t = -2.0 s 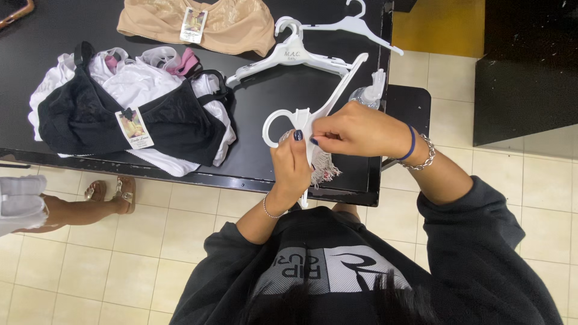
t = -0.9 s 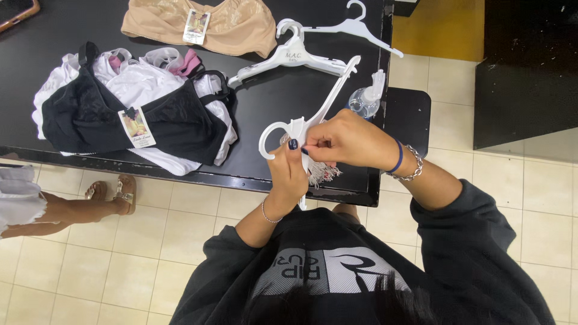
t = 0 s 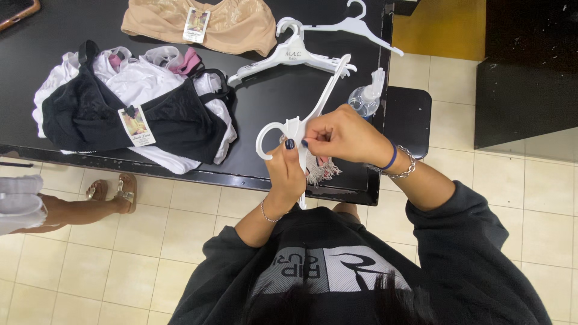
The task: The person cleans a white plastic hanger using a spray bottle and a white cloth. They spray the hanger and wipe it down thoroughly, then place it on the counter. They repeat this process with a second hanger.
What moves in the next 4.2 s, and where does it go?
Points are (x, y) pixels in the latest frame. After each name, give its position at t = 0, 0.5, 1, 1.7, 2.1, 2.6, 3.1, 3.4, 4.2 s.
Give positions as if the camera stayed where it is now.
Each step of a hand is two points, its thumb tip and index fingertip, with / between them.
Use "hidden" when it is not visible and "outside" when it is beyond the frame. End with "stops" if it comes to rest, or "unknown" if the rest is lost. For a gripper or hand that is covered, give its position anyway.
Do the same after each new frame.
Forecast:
left hand: (286, 146)/(305, 165) (290, 145)/(307, 166) (293, 147)/(310, 168) (291, 150)/(308, 169) (291, 149)/(310, 169) (291, 150)/(308, 170) (293, 149)/(308, 168) (290, 144)/(305, 167) (293, 137)/(300, 165)
right hand: (308, 148)/(318, 157) (310, 150)/(319, 158) (315, 149)/(320, 156) (314, 149)/(320, 157) (315, 151)/(322, 157) (313, 150)/(321, 157) (316, 149)/(323, 155) (315, 148)/(317, 151) (310, 141)/(311, 141)

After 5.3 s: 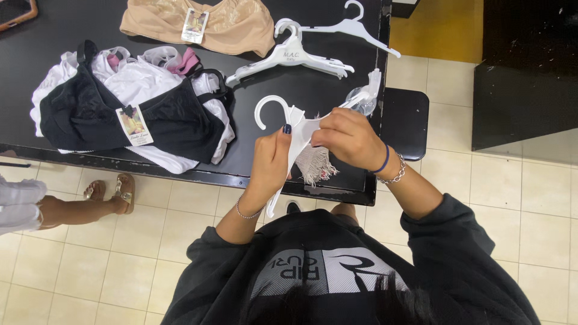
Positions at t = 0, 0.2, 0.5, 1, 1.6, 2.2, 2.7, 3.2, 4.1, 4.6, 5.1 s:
white plastic hanger: (300, 129) (300, 129) (301, 130) (280, 122) (301, 128) (307, 123) (316, 130) (326, 117) (317, 122) (313, 120) (307, 159)
left hand: (286, 132)/(291, 162) (286, 132)/(293, 163) (287, 132)/(293, 162) (264, 127)/(283, 151) (336, 134)/(317, 122) (337, 132)/(326, 129) (347, 136)/(334, 132) (347, 137)/(340, 125) (335, 136)/(316, 120) (319, 130)/(318, 126) (306, 169)/(315, 175)
right hand: (311, 141)/(313, 142) (308, 145)/(311, 146) (303, 141)/(306, 144) (317, 139)/(315, 139) (336, 131)/(328, 133) (347, 137)/(340, 143) (349, 134)/(349, 135) (355, 138)/(356, 133) (354, 144)/(359, 145) (364, 140)/(367, 135) (328, 154)/(326, 164)

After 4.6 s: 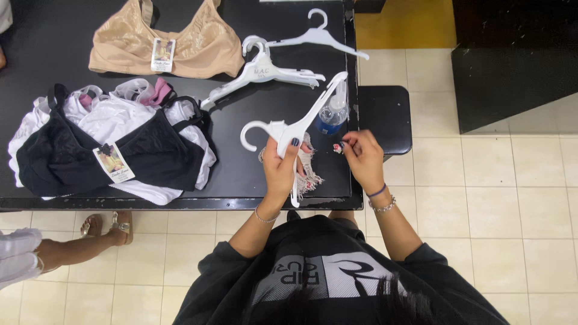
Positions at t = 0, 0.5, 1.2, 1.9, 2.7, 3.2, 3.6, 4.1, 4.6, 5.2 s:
white plastic hanger: (288, 136) (287, 174) (265, 189) (309, 203) (235, 236) (249, 191) (266, 174) (248, 174) (243, 170) (280, 138)
spray bottle with blue liquid: (333, 112) (333, 112) (333, 112) (333, 112) (333, 112) (333, 112) (333, 112) (329, 111) (330, 142) (332, 180)
left hand: (295, 145)/(294, 141) (287, 186)/(298, 189) (272, 195)/(275, 211) (310, 221)/(316, 208) (229, 260)/(246, 250) (256, 204)/(256, 205) (274, 187)/(274, 180) (237, 180)/(260, 183) (234, 173)/(263, 174) (277, 145)/(284, 135)
right hand: (343, 146)/(345, 142) (308, 167)/(308, 176) (286, 183)/(290, 195) (328, 199)/(330, 207) (255, 228)/(264, 234) outside (361, 308)/(344, 317) (323, 126)/(347, 86) (324, 116)/(317, 108) (301, 174)/(305, 173)

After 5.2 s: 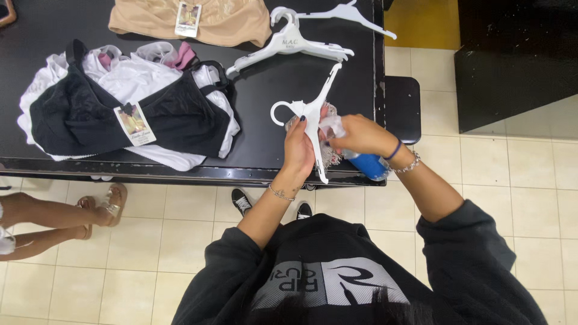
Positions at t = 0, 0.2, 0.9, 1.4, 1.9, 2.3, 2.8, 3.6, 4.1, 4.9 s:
white plastic hanger: (310, 112) (310, 114) (308, 115) (306, 114) (265, 117) (262, 119) (273, 120) (278, 125) (274, 122) (271, 123)
spray bottle with blue liquid: (359, 157) (360, 151) (360, 151) (381, 94) (373, 92) stops
off-white fringed cloth: (328, 153) (328, 153) (328, 153) (328, 153) (328, 153) (320, 123) (305, 126) (309, 124) (308, 132) (304, 139)
left hand: (308, 118)/(314, 109) (306, 117)/(308, 108) (303, 116)/(307, 109) (302, 121)/(308, 112) (259, 125)/(263, 118) (256, 126)/(261, 115) (268, 119)/(273, 111) (273, 121)/(275, 115) (271, 123)/(273, 115) (267, 126)/(272, 121)
right hand: (331, 148)/(334, 148) (323, 140)/(334, 147) (324, 139)/(335, 143) (377, 69)/(375, 58) (400, 114)/(434, 102) (296, 136)/(288, 115) (276, 139)/(274, 131) (283, 123)/(281, 116) (277, 133)/(275, 125) (275, 141)/(274, 134)

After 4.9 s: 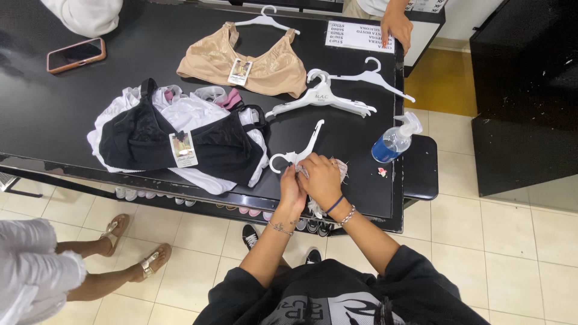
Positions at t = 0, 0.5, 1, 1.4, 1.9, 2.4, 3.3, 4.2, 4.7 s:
off-white fringed cloth: (328, 176) (328, 175) (328, 184) (332, 170) (332, 179) (333, 161) (338, 174) (359, 189) (350, 159)
left hand: (293, 163)/(298, 159) (294, 166)/(298, 159) (298, 165)/(297, 158) (295, 165)/(295, 159) (298, 169)/(296, 162) (299, 167)/(299, 161) (298, 168)/(298, 161) (309, 173)/(305, 162) (306, 173)/(302, 166)
right hand: (300, 176)/(299, 170) (301, 176)/(300, 171) (303, 178)/(305, 171) (303, 168)/(305, 161) (306, 184)/(307, 176) (306, 168)/(303, 161) (310, 181)/(308, 176) (347, 203)/(332, 149) (338, 145)/(337, 108)

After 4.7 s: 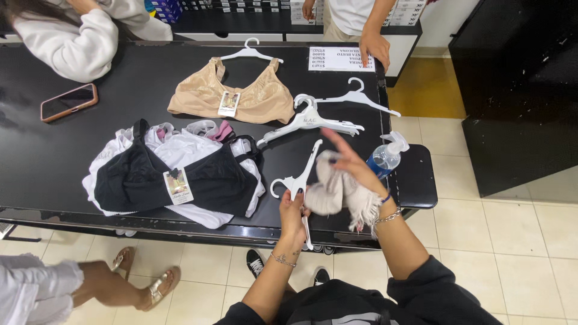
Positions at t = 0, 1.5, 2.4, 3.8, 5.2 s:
white plastic hanger: (296, 185) (310, 195) (304, 195) (308, 204) (298, 199)
off-white fringed cloth: (341, 191) (339, 212) (327, 201) (325, 230) (312, 216)
left hand: (303, 197)/(298, 190) (315, 212)/(319, 200) (297, 208)/(312, 201) (297, 211)/(312, 212) (294, 214)/(303, 216)
right hand: (331, 170)/(326, 134) (325, 210)/(322, 202) (310, 197)/(310, 194) (312, 237)/(311, 233) (301, 216)/(301, 213)

